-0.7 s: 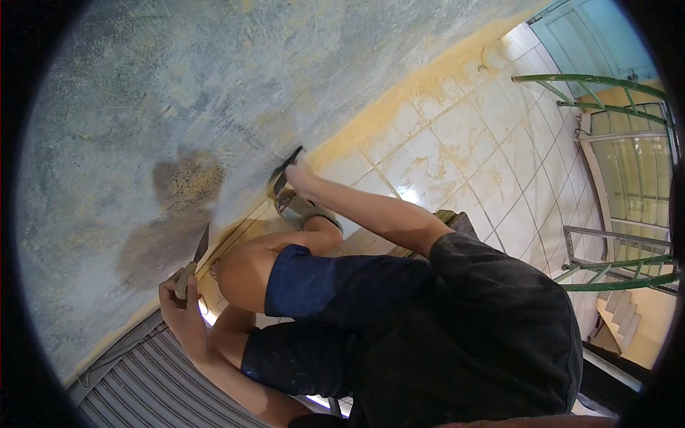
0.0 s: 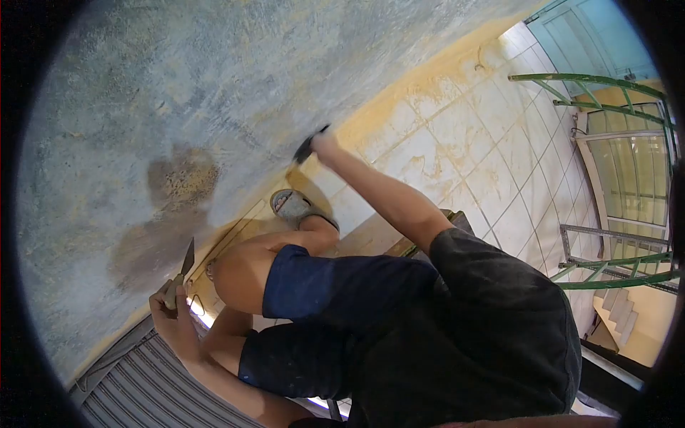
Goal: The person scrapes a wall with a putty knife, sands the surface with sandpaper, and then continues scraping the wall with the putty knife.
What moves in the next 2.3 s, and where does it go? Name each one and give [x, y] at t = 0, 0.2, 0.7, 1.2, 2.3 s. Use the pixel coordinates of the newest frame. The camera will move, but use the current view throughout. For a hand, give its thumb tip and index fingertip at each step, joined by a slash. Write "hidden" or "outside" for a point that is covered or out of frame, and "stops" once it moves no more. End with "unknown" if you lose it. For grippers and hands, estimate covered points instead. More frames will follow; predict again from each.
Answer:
wide black scraper: [307, 146] [308, 146] [284, 164] [290, 161] [275, 176]
right hand: [311, 140]/[308, 131] [311, 139]/[316, 123] [288, 160]/[283, 157] [292, 155]/[290, 150] [278, 174]/[290, 161]

